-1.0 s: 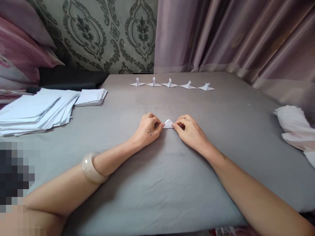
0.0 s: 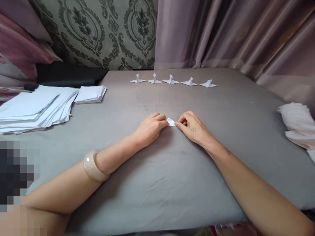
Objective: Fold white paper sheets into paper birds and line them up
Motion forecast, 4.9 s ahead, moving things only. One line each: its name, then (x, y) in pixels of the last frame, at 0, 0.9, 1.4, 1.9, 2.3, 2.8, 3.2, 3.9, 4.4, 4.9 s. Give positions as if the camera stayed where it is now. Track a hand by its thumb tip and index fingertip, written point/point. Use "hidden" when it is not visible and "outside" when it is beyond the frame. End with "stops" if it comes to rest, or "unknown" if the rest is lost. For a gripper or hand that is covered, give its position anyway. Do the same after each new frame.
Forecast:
white origami paper sheet: (170, 122) (172, 121) (173, 120) (172, 123) (172, 122) (171, 119) (172, 119) (175, 120) (177, 118) (171, 120)
left hand: (164, 125)/(169, 128) (164, 124)/(166, 125) (167, 122)/(169, 118) (168, 123)/(169, 115) (168, 124)/(169, 114) (167, 122)/(168, 114) (167, 121)/(168, 114) (174, 130)/(177, 114) (175, 126)/(173, 116) (170, 120)/(169, 116)
right hand: (177, 123)/(179, 126) (179, 119)/(178, 119) (172, 126)/(173, 117) (179, 118)/(174, 117) (177, 121)/(179, 116) (173, 126)/(171, 121) (175, 127)/(172, 123) (174, 124)/(180, 128) (176, 121)/(178, 122) (173, 124)/(173, 122)

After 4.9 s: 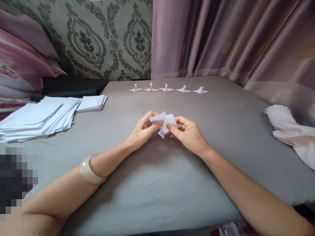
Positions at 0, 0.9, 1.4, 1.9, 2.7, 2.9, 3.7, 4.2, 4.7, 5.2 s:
white origami paper sheet: (164, 123) (162, 129) (160, 129) (160, 130) (156, 123) (155, 121) (156, 120) (157, 120) (159, 120) (155, 120)
left hand: (164, 122)/(163, 120) (158, 129)/(154, 115) (158, 129)/(162, 128) (152, 125)/(151, 120) (156, 125)/(153, 118) (163, 134)/(160, 129) (159, 126)/(156, 131) (157, 125)/(156, 127) (158, 125)/(156, 126) (155, 129)/(151, 128)
right hand: (167, 126)/(167, 125) (175, 126)/(168, 123) (172, 133)/(163, 135) (175, 128)/(171, 122) (169, 133)/(164, 125) (169, 132)/(164, 125) (168, 126)/(166, 128) (167, 125)/(168, 128) (173, 123)/(171, 123) (171, 130)/(161, 130)

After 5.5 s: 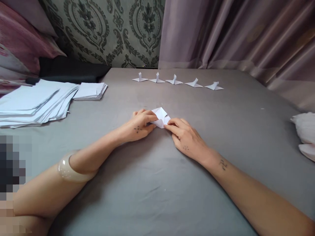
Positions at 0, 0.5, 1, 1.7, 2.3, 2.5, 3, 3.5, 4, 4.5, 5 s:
white origami paper sheet: (160, 117) (162, 117) (163, 118) (163, 117) (162, 113) (162, 110) (164, 116) (165, 115) (166, 115) (165, 115) (167, 115)
left hand: (155, 125)/(159, 126) (163, 127)/(162, 127) (165, 133)/(165, 131) (171, 136)/(172, 128) (162, 121)/(162, 111) (157, 120)/(164, 116) (164, 126)/(162, 127) (164, 122)/(163, 119) (152, 125)/(164, 114) (160, 120)/(154, 117) (160, 124)/(165, 120)
right hand: (174, 131)/(163, 129) (174, 131)/(163, 131) (186, 128)/(175, 130) (181, 123)/(176, 124) (173, 120)/(170, 118) (178, 120)/(169, 121) (176, 127)/(175, 130) (178, 125)/(177, 126) (180, 132)/(172, 133) (179, 133)/(168, 128) (178, 132)/(170, 128)

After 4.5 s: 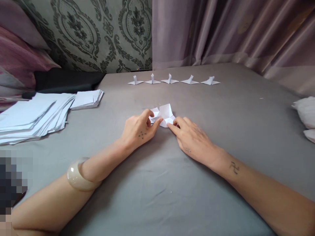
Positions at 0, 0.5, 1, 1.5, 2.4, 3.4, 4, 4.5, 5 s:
left hand: (159, 120)/(153, 118) (159, 124)/(164, 120) (164, 131)/(170, 129) (171, 134)/(175, 128) (160, 119)/(157, 105) (163, 125)/(165, 118) (154, 129)/(165, 114) (153, 127)/(165, 116) (159, 121)/(157, 115)
right hand: (180, 132)/(169, 128) (179, 131)/(170, 128) (184, 131)/(172, 132) (195, 125)/(186, 129) (179, 118)/(174, 119) (177, 127)/(178, 129) (179, 130)/(171, 133) (172, 127)/(173, 129) (173, 129)/(170, 131)

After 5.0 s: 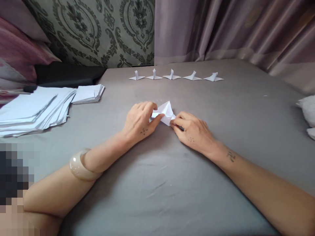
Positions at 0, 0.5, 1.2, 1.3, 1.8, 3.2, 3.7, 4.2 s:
white origami paper sheet: (165, 113) (167, 113) (168, 114) (168, 114) (171, 115) (168, 102) stops
left hand: (160, 116)/(158, 110) (157, 119)/(163, 118) (165, 122)/(164, 123) (166, 123)/(165, 125) (172, 132)/(172, 129) (157, 103)/(155, 99) (159, 106)/(158, 102) (159, 106)/(158, 106)
right hand: (175, 125)/(171, 127) (173, 125)/(170, 128) (176, 123)/(175, 125) (176, 124)/(175, 125) (187, 126)/(181, 129) (202, 90)/(195, 96) (179, 109)/(187, 105) (180, 109)/(181, 102)

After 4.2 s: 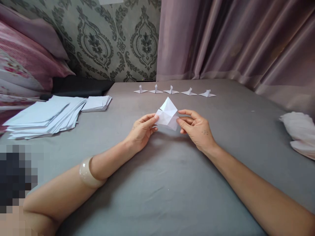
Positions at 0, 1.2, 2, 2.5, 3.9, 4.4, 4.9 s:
white origami paper sheet: (167, 115) (167, 117) (167, 119) (165, 120) (168, 122) (169, 126) (168, 132)
left hand: (159, 117)/(158, 117) (161, 121)/(161, 114) (161, 119)/(162, 120) (161, 120)/(159, 112) (165, 126)/(165, 124) (167, 126)/(164, 126) (169, 128)/(163, 130)
right hand: (177, 120)/(178, 114) (177, 123)/(175, 119) (178, 123)/(175, 120) (177, 124)/(173, 122) (173, 124)/(173, 124) (172, 124)/(173, 124) (171, 125)/(169, 128)

